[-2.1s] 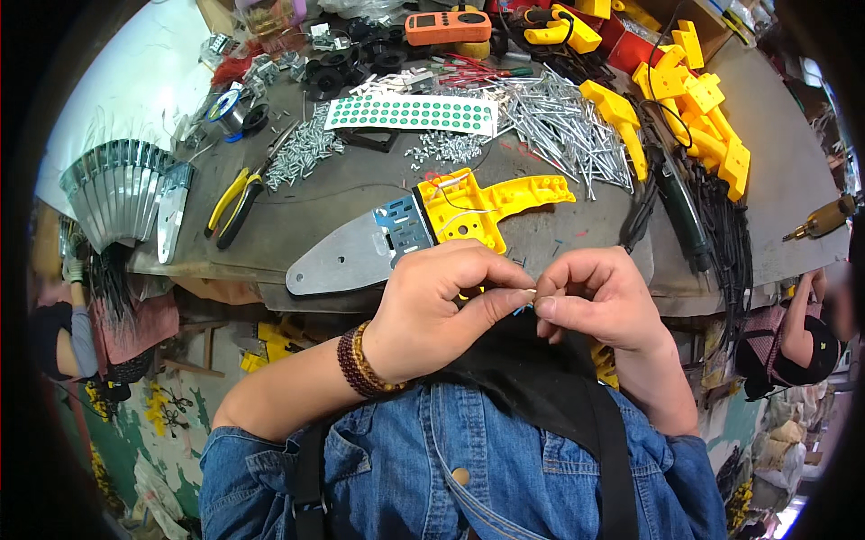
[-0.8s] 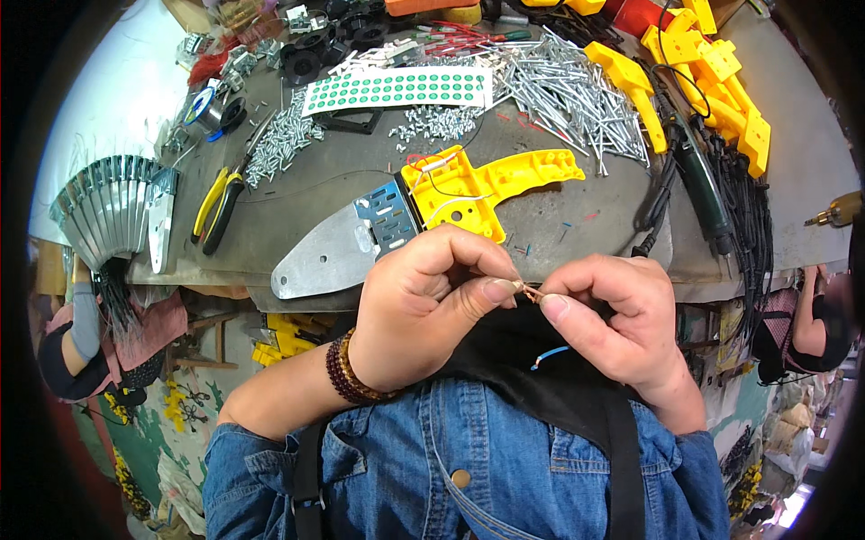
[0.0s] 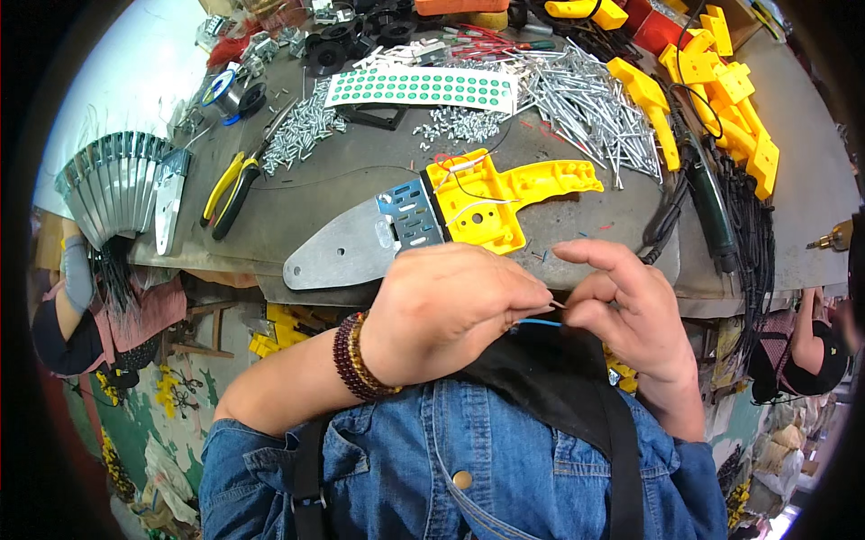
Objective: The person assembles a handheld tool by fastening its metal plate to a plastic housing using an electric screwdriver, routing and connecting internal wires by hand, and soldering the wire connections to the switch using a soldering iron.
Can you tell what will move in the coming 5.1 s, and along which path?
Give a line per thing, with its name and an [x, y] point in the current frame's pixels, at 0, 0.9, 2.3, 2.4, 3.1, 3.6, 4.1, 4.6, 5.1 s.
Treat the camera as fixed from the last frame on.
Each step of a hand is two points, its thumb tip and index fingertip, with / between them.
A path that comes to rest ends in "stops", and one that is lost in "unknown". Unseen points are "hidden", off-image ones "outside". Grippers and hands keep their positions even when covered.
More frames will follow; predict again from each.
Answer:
yellow tool housing with metal plate: [439, 209] [439, 209] [425, 182] [432, 179] [438, 176] [448, 182] [453, 271] stops
black power cord with blue and brown wires: [557, 310] [557, 252] [550, 212] [550, 211] [558, 210] [550, 253] [582, 232] [566, 208] [564, 208]
left hand: [532, 311]/[542, 302] [477, 238]/[460, 237] [477, 215]/[485, 200] [478, 218]/[484, 205] [487, 230]/[482, 215] [488, 246]/[502, 227] [443, 293]/[456, 156] [524, 170]/[520, 162] [531, 166]/[529, 158]
right hand: [555, 339]/[556, 252] [538, 271]/[531, 267] [523, 222]/[523, 225] [523, 226]/[526, 226] [529, 229]/[530, 217] [533, 249]/[532, 230] [577, 212]/[556, 205] [545, 175]/[548, 174] [549, 181]/[554, 171]

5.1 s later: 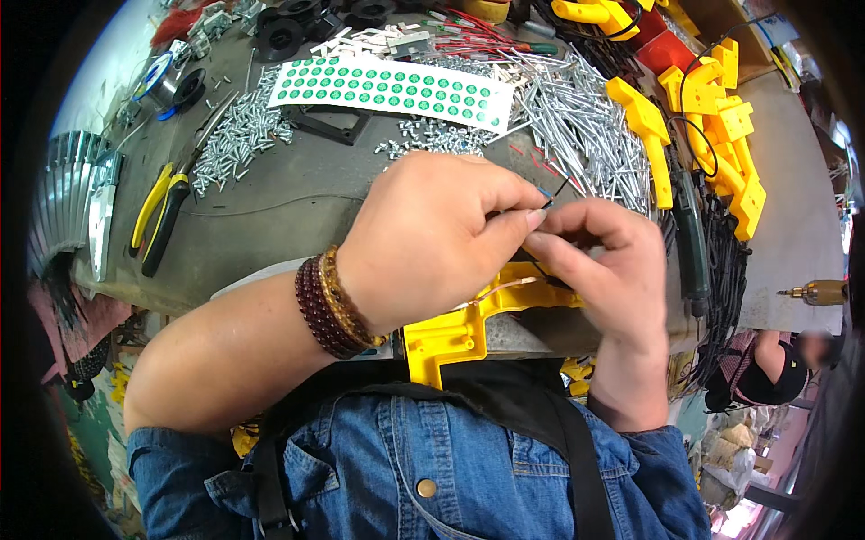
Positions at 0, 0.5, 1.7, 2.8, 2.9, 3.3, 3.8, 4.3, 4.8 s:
black power cord with blue and brown wires: [554, 274] [572, 284] [608, 293] [607, 291] [609, 292] [598, 285] stops
small white insulating sleeve: hidden hidden hidden [390, 37] [413, 18] [584, 195] [595, 211] [567, 217] hidden
left hand: [524, 221]/[521, 206] [524, 247]/[528, 234] [524, 246]/[521, 241] [539, 252]/[539, 245] [536, 246]/[535, 237] [534, 232]/[531, 221] [528, 230]/[526, 220] [525, 235]/[525, 215] [515, 251]/[540, 183]
right hand: [540, 236]/[547, 223] [573, 217]/[567, 237] [611, 177]/[624, 211] [384, 33]/[391, 29] [401, 18]/[405, 15] [589, 209]/[588, 191] [603, 229]/[602, 211] [586, 237]/[576, 221] [567, 249]/[557, 242]

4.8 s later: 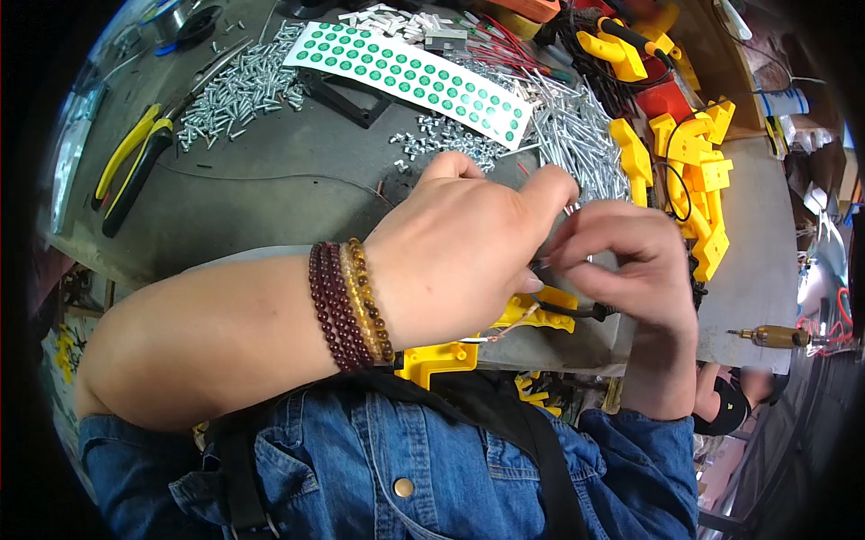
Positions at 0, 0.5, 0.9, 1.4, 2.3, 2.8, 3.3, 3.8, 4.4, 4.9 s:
black power cord with blue and brown wires: [581, 312] [582, 310] [571, 309] [564, 309] [579, 301] stops
black and yellow soldering iron: [629, 36] [629, 36] [629, 36] [629, 36] [627, 35] [672, 174] [616, 179] [617, 181] [616, 180] [618, 196]
thin solder wire: [291, 175] [291, 175] [291, 175] [291, 175] [380, 198] [334, 116] [456, 238] [459, 246] [458, 224] [455, 298]
left hand: [515, 268]/[555, 209] [532, 275]/[518, 267] [529, 274]/[512, 272] [520, 270]/[516, 258] [348, 185]/[368, 167] [319, 146]/[324, 125] [423, 234]/[430, 226] [429, 246]/[433, 234] [424, 230]/[447, 219] [419, 297]/[422, 284]
right hand: [565, 274]/[558, 266] [573, 255]/[574, 256] [572, 266]/[569, 263] [565, 268]/[564, 282] [611, 43]/[621, 25] [741, 154]/[711, 125] [681, 134]/[650, 123] [689, 140]/[656, 126] [694, 142]/[660, 125] [696, 150]/[654, 125]

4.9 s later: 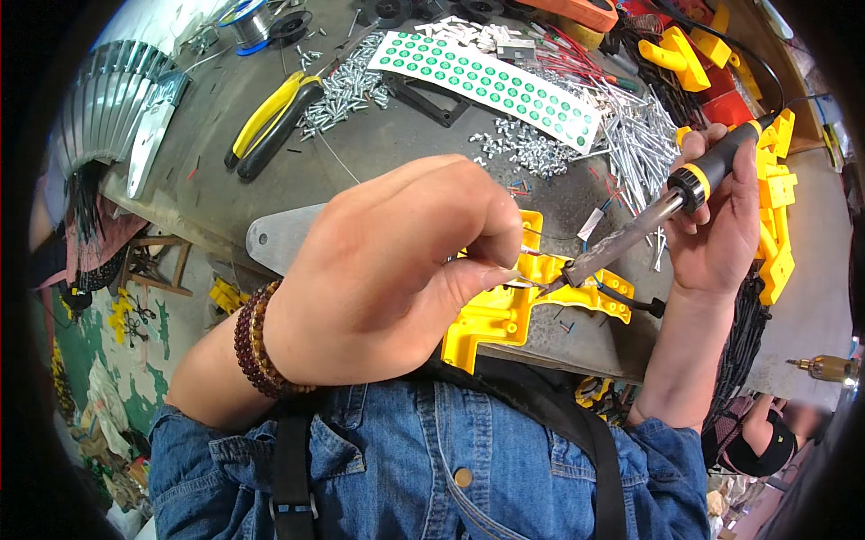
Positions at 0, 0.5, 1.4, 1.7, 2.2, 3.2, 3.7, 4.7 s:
yellow tool housing with metal plate: [480, 313] [480, 313] [480, 313] [480, 313] [480, 313] [480, 313] [444, 270] [504, 290]
black power cord with blue and brown wires: [641, 305] [641, 305] [641, 305] [641, 305] [641, 305] [641, 305] [641, 305] [619, 256]
black and yellow soldering iron: [679, 193] [674, 192] [723, 189] [709, 169] [703, 162] [765, 151] [682, 40] [682, 40]
thin solder wire: [522, 278] [517, 279] [573, 199] [597, 178] [594, 175] hidden hidden [408, 126]
left hand: [488, 272]/[491, 254] [486, 273]/[487, 261] [537, 213]/[554, 191] [578, 163]/[593, 145] [576, 163]/[585, 149] [490, 156]/[503, 40] [423, 342]/[455, 196] [476, 295]/[479, 285]
right hand: [752, 150]/[712, 126] [747, 147]/[709, 126] [782, 169]/[751, 143] [766, 155]/[744, 141] [757, 147]/[735, 135] [808, 180]/[793, 151] [670, 114]/[671, 121] [569, 276]/[572, 269]

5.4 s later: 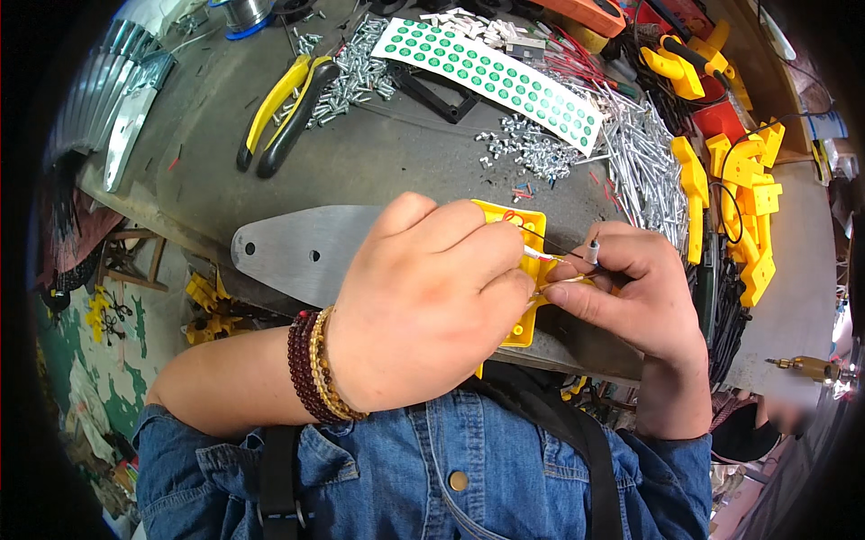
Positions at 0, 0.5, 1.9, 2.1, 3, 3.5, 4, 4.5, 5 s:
yellow tool housing with metal plate: [520, 290] [525, 291] [520, 293] [522, 294] [520, 294] [500, 297] [464, 283] [474, 282] [474, 282]
black power cord with blue and brown wires: [615, 277] [612, 274] [620, 267] [618, 272] [613, 267] [611, 256] [592, 245] [630, 246] [624, 267]
small white insulating sleeve: [593, 252] [595, 245] [609, 238] [606, 252] [607, 244] [609, 228] [599, 202] stops
left hand: [491, 307]/[506, 291] [501, 300]/[511, 285] [493, 303]/[506, 288] [492, 303]/[505, 288] [492, 298]/[501, 289] [488, 260]/[488, 251] [469, 220]/[514, 154] [555, 173]/[534, 124] outside
right hand: [557, 297]/[565, 280] [557, 300]/[568, 286] [572, 284]/[578, 271] [565, 291]/[571, 278] [560, 288]/[577, 278] [565, 269]/[567, 256] [569, 249]/[574, 235] [612, 228]/[618, 214] [634, 236]/[644, 225]

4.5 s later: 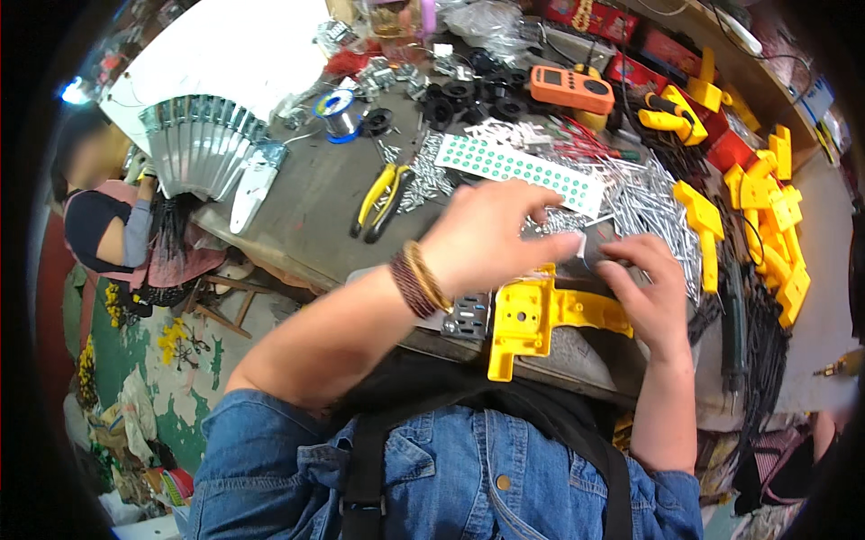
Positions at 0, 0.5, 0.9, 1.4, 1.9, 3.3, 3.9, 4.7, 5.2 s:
yellow tool housing with metal plate: [500, 313] [500, 313] [500, 313] [500, 313] [500, 313] [508, 309] [515, 318] [527, 312] [532, 309]
black power cord with blue and brown wires: [624, 277] [619, 293] stops
small metal thermostat switch: hidden hidden [362, 59] [567, 80] [546, 389] hidden hidden [556, 408] [566, 370]
left hand: [555, 231]/[541, 199] [369, 98]/[356, 87] [358, 63]/[353, 62] [457, 99]/[479, 82] [499, 392]/[491, 382] [467, 371]/[482, 257] [500, 381]/[520, 322] [504, 350]/[515, 325] [506, 349]/[513, 321]
right hand: [610, 266]/[614, 254] [627, 268]/[634, 258] [621, 268]/[629, 261] [621, 270]/[647, 223] [574, 421]/[550, 388] [615, 364]/[591, 327] [583, 360]/[568, 321] [527, 424]/[534, 351] [561, 391]/[556, 352]

